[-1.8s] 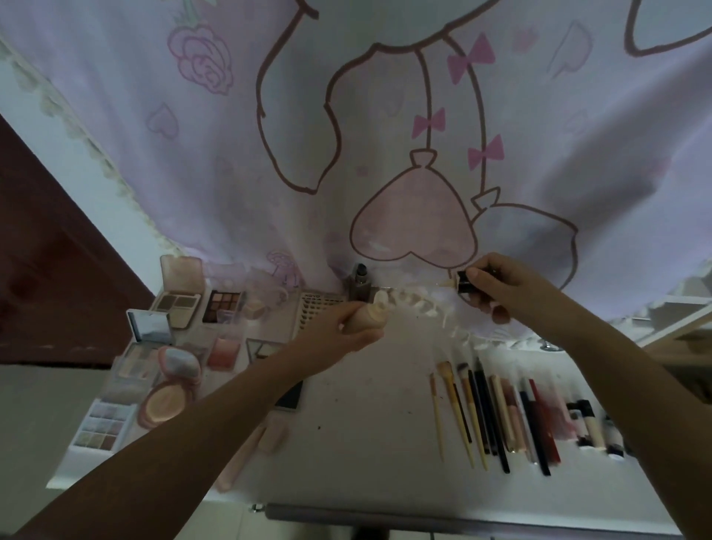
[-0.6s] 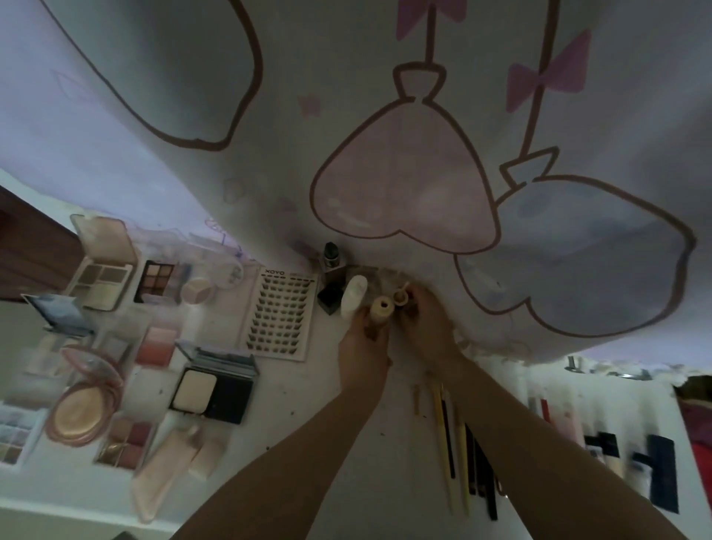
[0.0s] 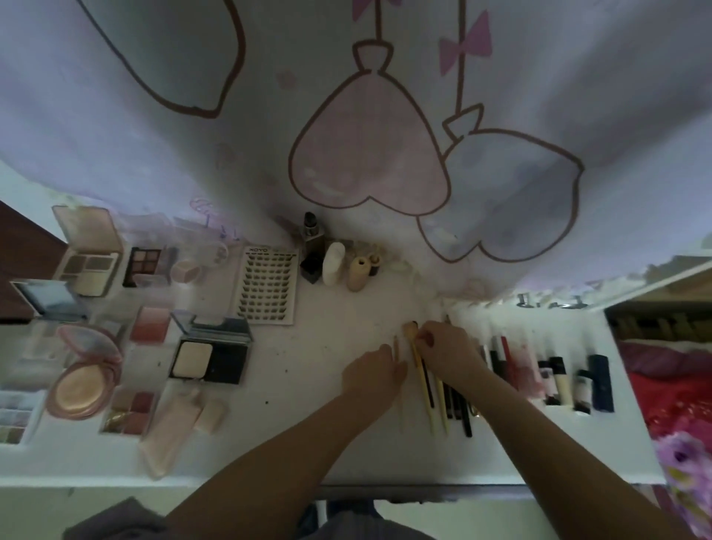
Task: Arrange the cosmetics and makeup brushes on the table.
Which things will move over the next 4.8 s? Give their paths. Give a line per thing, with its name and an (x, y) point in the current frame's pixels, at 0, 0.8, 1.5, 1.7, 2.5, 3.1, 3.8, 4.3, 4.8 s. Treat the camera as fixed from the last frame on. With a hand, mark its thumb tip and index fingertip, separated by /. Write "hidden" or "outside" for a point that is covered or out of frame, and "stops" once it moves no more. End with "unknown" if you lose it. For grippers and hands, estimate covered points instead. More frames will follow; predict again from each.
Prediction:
thin wooden makeup brush: (398, 379) (265, 363) (256, 386) stops
wooden makeup brush with wide tan bristles: (421, 373) (290, 374) (272, 388) stops
thin black makeup brush: (428, 384) (428, 384) (428, 384) (429, 371) (297, 396) (280, 386) stops
wooden makeup brush with dark angled bristles: (442, 401) (442, 401) (442, 401) (441, 373) (331, 365) (314, 411) stops
slim black eyebrow pencil: (448, 397) (448, 397) (448, 397) (448, 397) (448, 397) (448, 397) (434, 358) (373, 384) (338, 372)
short black pencil cap: hidden hidden hidden hidden hidden hidden (453, 336) (391, 394) (413, 377)
left hand: (402, 357)/(387, 365) (267, 372)/(267, 371) (416, 348)/(401, 345) (418, 342)/(412, 346) (297, 364)/(297, 371) (397, 357)/(386, 356) (423, 356)/(416, 352) (376, 363)/(367, 357) (336, 366)/(335, 369)
right hand: (421, 336)/(419, 343) (298, 373)/(311, 379) (442, 345)/(439, 350) (442, 344)/(441, 346) (328, 364)/(344, 366) (415, 342)/(421, 345) (415, 329)/(434, 352) (375, 353)/(384, 375) (411, 356)/(410, 357)

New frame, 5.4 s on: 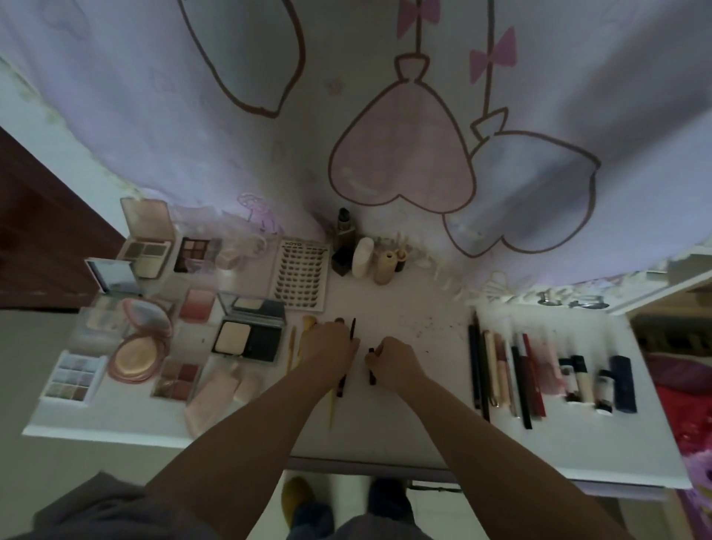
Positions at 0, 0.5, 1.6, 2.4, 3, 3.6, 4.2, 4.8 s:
slim black eyebrow pencil: (347, 356) (337, 378) (344, 356) stops
short black pencil cap: (372, 367) (351, 356) stops
slim black eyeliner pencil: (474, 367) (474, 367) (432, 338) (375, 365) (357, 357) (382, 356) stops
short black eyeliner cap: hidden hidden (432, 336) (410, 343) (369, 363) (363, 368) stops
long black makeup pencil: (481, 367) (481, 367) (481, 367) (481, 367) (481, 367) (498, 361) (443, 322) (399, 377)
left hand: (356, 332)/(338, 334) (364, 322)/(349, 328) (425, 336)/(417, 337) (382, 331)/(371, 353) (364, 330)/(344, 338) (466, 336)/(458, 336) (422, 324)/(415, 330) (393, 363)/(386, 373)
right hand: (369, 349)/(378, 356) (379, 328)/(388, 340) (426, 329)/(434, 348) (409, 343)/(412, 353) (370, 344)/(380, 363) (476, 306)/(483, 315) (424, 312)/(430, 330) (418, 352)/(417, 360)

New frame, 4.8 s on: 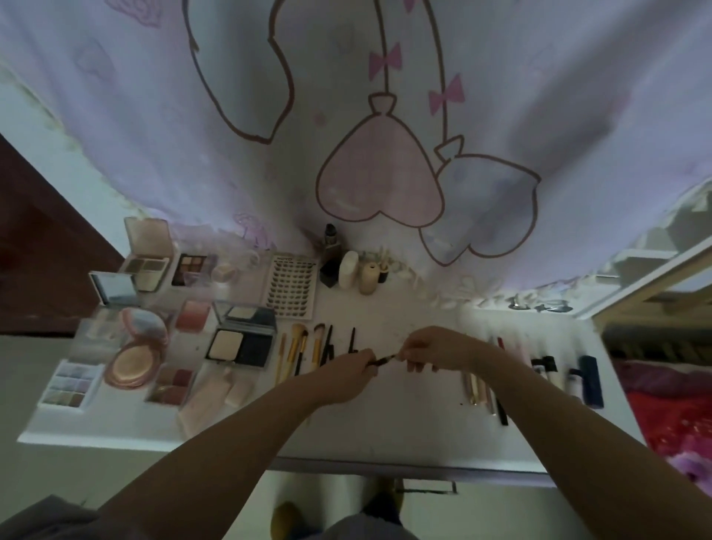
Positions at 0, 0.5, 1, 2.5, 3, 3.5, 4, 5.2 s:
long black makeup pencil: (376, 363) (372, 369) (358, 370) (360, 383) stops
gold mascara tube: (468, 389) (468, 389) (468, 389) (402, 341) (392, 328) (398, 328) (393, 324) (380, 353)
gold-handled mascara wand: hidden hidden hidden (423, 338) (424, 321) (427, 328) (434, 319) (402, 356)
left hand: (377, 365)/(371, 374) (373, 322)/(360, 339) (372, 318)/(355, 330) (406, 343)/(396, 347) (400, 330)/(388, 333) (408, 332)/(396, 330) (405, 327)/(393, 333) (386, 335)/(366, 338)
right hand: (400, 353)/(399, 361) (389, 349)/(397, 360) (379, 341)/(390, 355) (413, 317)/(419, 353) (413, 322)/(413, 330) (417, 312)/(416, 342) (427, 325)/(425, 326) (403, 354)/(408, 365)

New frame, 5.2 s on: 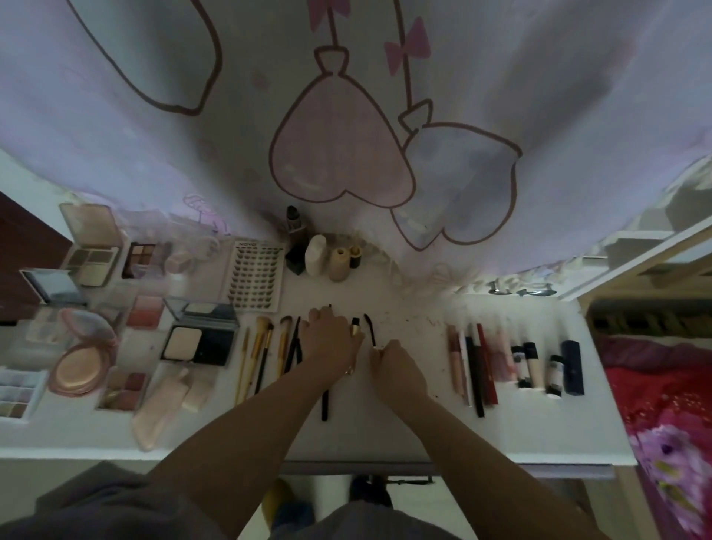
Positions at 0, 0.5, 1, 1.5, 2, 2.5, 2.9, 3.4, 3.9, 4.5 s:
gold-handled mascara wand: (375, 346) (355, 355) stops
nude pink lip gloss tube: (456, 367) (456, 367) (454, 365) (413, 324) (370, 315) (370, 316) (376, 312) (338, 317) (373, 339) hidden
nude pink lip gloss wand: hidden hidden hidden (427, 315) (382, 316) (390, 322) (398, 316) (427, 313) (402, 356) (385, 346)
left hand: (358, 325)/(337, 328) (359, 318)/(338, 317) (446, 347)/(430, 341) (413, 324)/(408, 330) (374, 314)/(367, 317) (370, 316)/(361, 320) (373, 314)/(364, 314) (334, 316)/(330, 327) (375, 331)/(360, 336) (382, 331)/(367, 324)
right hand: (376, 345)/(382, 356) (374, 333)/(386, 343) (443, 319)/(454, 321) (424, 299)/(425, 317) (374, 301)/(384, 321) (379, 301)/(385, 328) (389, 295)/(394, 318) (440, 313)/(434, 313) (398, 361)/(403, 369) (394, 344)/(405, 356)

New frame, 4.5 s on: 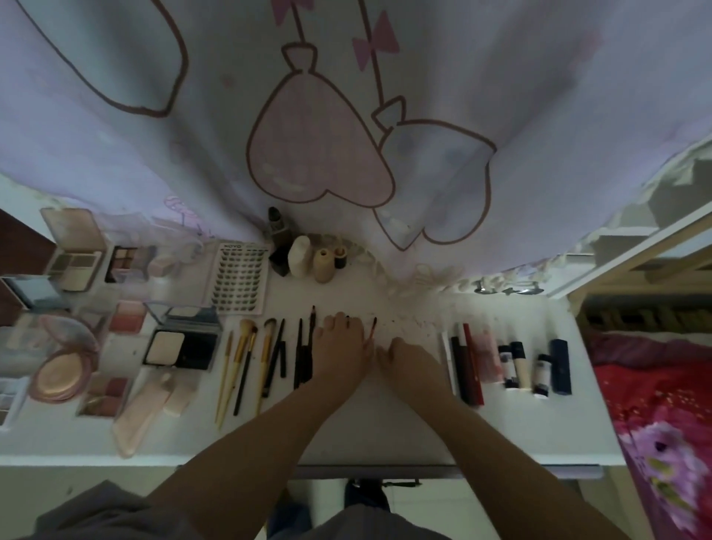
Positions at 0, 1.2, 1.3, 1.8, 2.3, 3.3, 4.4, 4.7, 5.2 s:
silver mascara tube: (449, 367) (351, 322) (346, 325) (340, 342) (346, 339) (378, 346) (372, 353) stops
silver-handled mascara wand: hidden (364, 330) (361, 334) (365, 354) (421, 349) (389, 354) (392, 342) stops
black eyeliner pen: (459, 372) (459, 372) (459, 372) (459, 372) (459, 372) (459, 372) (432, 352) (413, 349) (388, 391)
black pen cap: hidden hidden hidden hidden hidden hidden hidden (422, 337) (408, 369)
left hand: (368, 332)/(353, 324) (359, 316)/(346, 322) (354, 317)/(339, 320) (352, 331)/(336, 330) (350, 330)/(336, 338) (380, 335)/(359, 337) (428, 348)/(420, 338) (410, 343)/(401, 346) (396, 373)/(394, 377)
right hand: (380, 345)/(392, 357) (371, 297)/(367, 309) (366, 292)/(373, 327) (366, 327)/(369, 329) (430, 324)/(431, 327) (385, 366)/(389, 366) (420, 332)/(433, 350) (414, 320)/(427, 340) (404, 357)/(411, 373)

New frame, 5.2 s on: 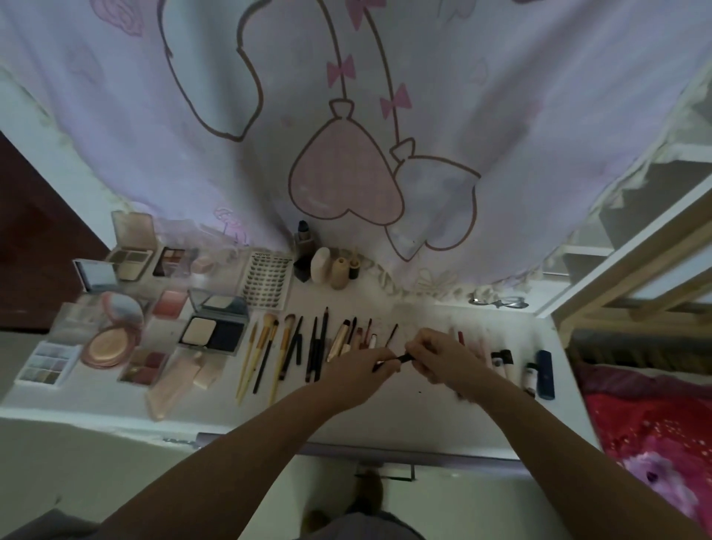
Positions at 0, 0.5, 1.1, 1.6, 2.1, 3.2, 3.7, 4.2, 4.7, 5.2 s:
black eyeliner pen: (392, 361) (408, 342) (397, 337) (402, 334) stops
black pen cap: (408, 356) (438, 362) (398, 363) (388, 362) stops
dark red lip gloss tube: (462, 367) (462, 367) (462, 367) (462, 367) (450, 328) (449, 347) (438, 343) (440, 344) (426, 339) (439, 312)
lip gloss wand with pale handle: (457, 335) (457, 335) (457, 335) (457, 335) (459, 325) (477, 346) (518, 331) (503, 338) (450, 322) (478, 285)
left hand: (398, 358)/(395, 365) (401, 347)/(392, 352) (393, 337)/(379, 339) (456, 347)/(441, 346) (443, 334)/(434, 333) (436, 349)/(421, 352) (419, 344)/(412, 356) (418, 337)/(409, 350) (407, 332)/(390, 335) (440, 340)/(428, 337)
right hand: (405, 344)/(411, 356) (436, 365)/(437, 369) (401, 349)/(405, 359) (460, 317)/(467, 328) (438, 314)/(451, 332) (450, 332)/(445, 345) (476, 337)/(475, 337) (472, 355)/(468, 362) (411, 363)/(416, 369) (464, 320)/(469, 329)

